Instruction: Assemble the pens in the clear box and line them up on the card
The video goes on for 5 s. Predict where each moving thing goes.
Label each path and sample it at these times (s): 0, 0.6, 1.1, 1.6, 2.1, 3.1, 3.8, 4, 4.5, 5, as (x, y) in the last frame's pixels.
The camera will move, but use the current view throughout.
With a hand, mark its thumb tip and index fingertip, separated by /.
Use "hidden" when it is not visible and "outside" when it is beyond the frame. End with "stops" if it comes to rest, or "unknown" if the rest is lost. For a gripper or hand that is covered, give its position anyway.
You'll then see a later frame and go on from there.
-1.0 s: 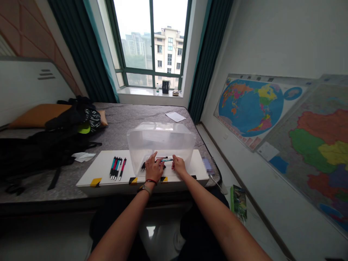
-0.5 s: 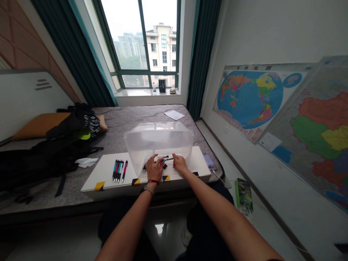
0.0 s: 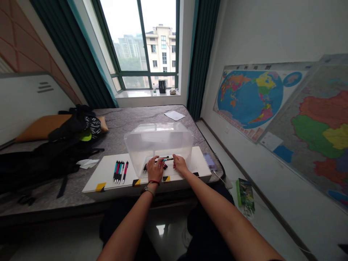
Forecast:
blue pen with black grip: (167, 159) (166, 160) (163, 169) (107, 169) (116, 168) (114, 171) stops
black pen grip with refill: hidden hidden hidden hidden hidden hidden hidden hidden (159, 160) (165, 157)
left hand: (163, 162)/(164, 159) (163, 162)/(164, 160) (157, 172)/(159, 166) (104, 175)/(106, 175) (114, 169)/(113, 172) (161, 172)/(165, 168) (153, 163)/(153, 160) (153, 161)/(154, 159) (162, 159)/(161, 158) (167, 156)/(165, 156)
right hand: (174, 154)/(173, 163) (174, 154)/(174, 163) (175, 154)/(173, 162) (173, 155)/(174, 163) (172, 157)/(174, 163) (174, 155)/(175, 163) (173, 156)/(175, 164) (173, 156)/(175, 164) (172, 157)/(174, 164) (169, 160)/(167, 158)

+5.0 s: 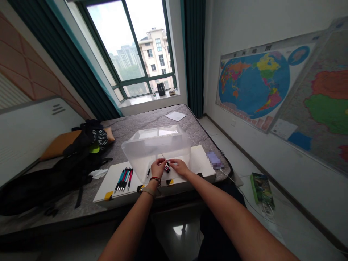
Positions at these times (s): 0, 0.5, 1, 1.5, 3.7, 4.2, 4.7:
red pen barrel: hidden hidden hidden (163, 160) (157, 164) stops
black pen grip with refill: (166, 161) (171, 158) (172, 158) (172, 158) hidden hidden hidden
left hand: (167, 160)/(165, 160) (166, 162)/(167, 159) (167, 168)/(171, 171) (164, 163)/(166, 162) (154, 168)/(155, 165) stops

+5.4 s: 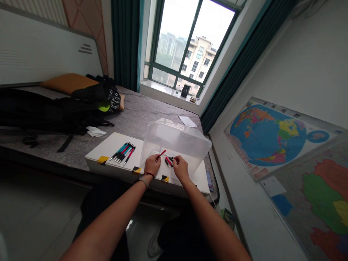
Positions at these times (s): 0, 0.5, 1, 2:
right hand: (175, 162)/(173, 162) (173, 170)/(172, 170) stops

